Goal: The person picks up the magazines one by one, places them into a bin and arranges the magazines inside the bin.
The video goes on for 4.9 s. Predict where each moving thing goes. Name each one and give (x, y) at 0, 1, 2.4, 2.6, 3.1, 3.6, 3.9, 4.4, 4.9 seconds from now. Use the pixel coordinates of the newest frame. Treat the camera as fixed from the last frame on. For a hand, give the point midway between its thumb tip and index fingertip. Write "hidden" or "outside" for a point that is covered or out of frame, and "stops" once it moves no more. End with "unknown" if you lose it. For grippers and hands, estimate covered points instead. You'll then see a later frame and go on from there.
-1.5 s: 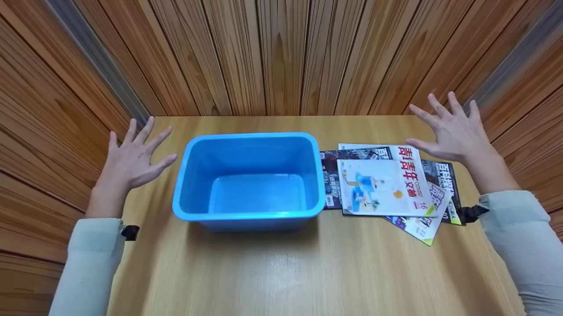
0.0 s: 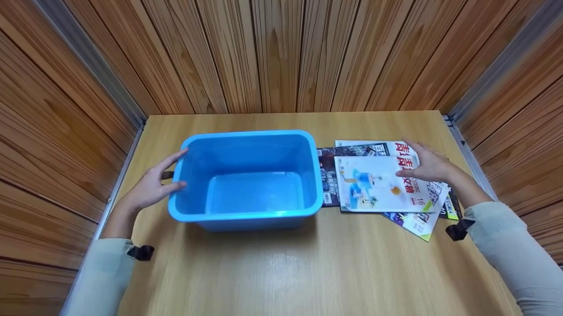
white magazine with blue illustration: (384, 183) (384, 183) (385, 184) (385, 184) (383, 184) (382, 182) (380, 181) (378, 181) (372, 176)
right hand: (403, 155) (404, 170) (407, 171) (411, 169) (412, 166) (411, 160) (412, 157) (406, 156) (403, 163)

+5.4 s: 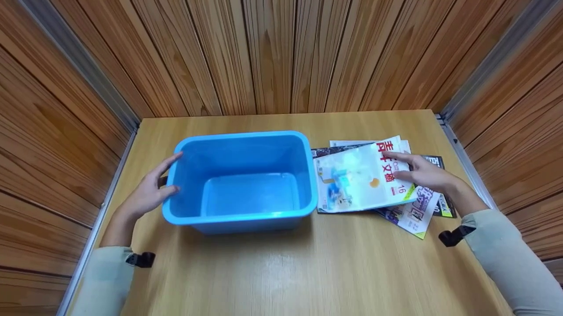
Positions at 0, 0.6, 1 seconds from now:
white magazine with blue illustration: (364, 178) (364, 172) (368, 165)
right hand: (392, 164) (393, 160) (399, 153)

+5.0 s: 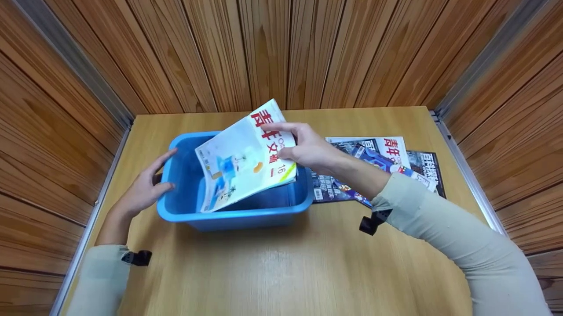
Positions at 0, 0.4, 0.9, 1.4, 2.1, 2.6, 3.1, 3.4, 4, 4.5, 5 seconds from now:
white magazine with blue illustration: (245, 160) (238, 164) (233, 172) (229, 174) (236, 182) (244, 184) (248, 188) stops
right hand: (272, 141) (257, 148) (246, 159) (239, 163) (251, 171) (263, 171) (269, 172) (269, 170) (268, 164) (280, 157) (302, 152)

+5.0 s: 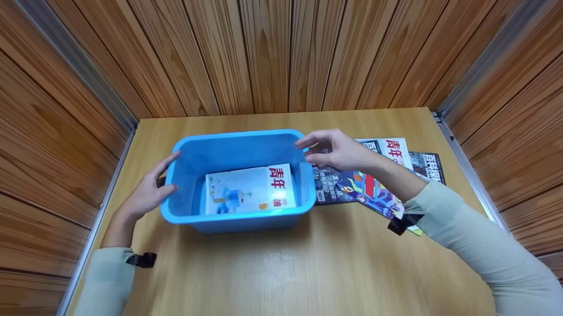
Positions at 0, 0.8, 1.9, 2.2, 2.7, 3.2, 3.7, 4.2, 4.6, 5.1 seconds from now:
right hand: (304, 153) (351, 140) (396, 136) (404, 141) (409, 149) (415, 160) (415, 172) (415, 179) (418, 182) (420, 178)

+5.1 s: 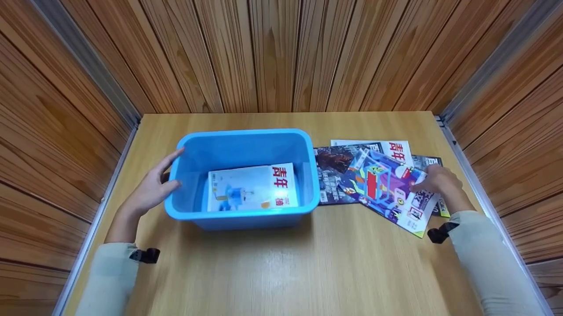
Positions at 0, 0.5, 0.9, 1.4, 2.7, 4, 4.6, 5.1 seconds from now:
purple cartoon-cover magazine: (389, 189) (384, 181) (380, 179) (379, 179) (382, 176) (383, 167) (386, 159) (391, 145)
right hand: (422, 181) (419, 163) (422, 151) (414, 170) (415, 169) (418, 162) (422, 156) (430, 142)

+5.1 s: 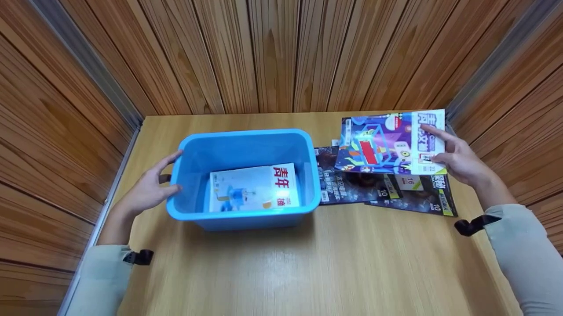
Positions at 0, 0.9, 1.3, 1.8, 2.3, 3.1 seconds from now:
purple cartoon-cover magazine: (391, 144) (392, 123) stops
left hand: (186, 169) (187, 169) (200, 165) (218, 161) (234, 158) (264, 139)
right hand: (430, 141) (433, 125) stops

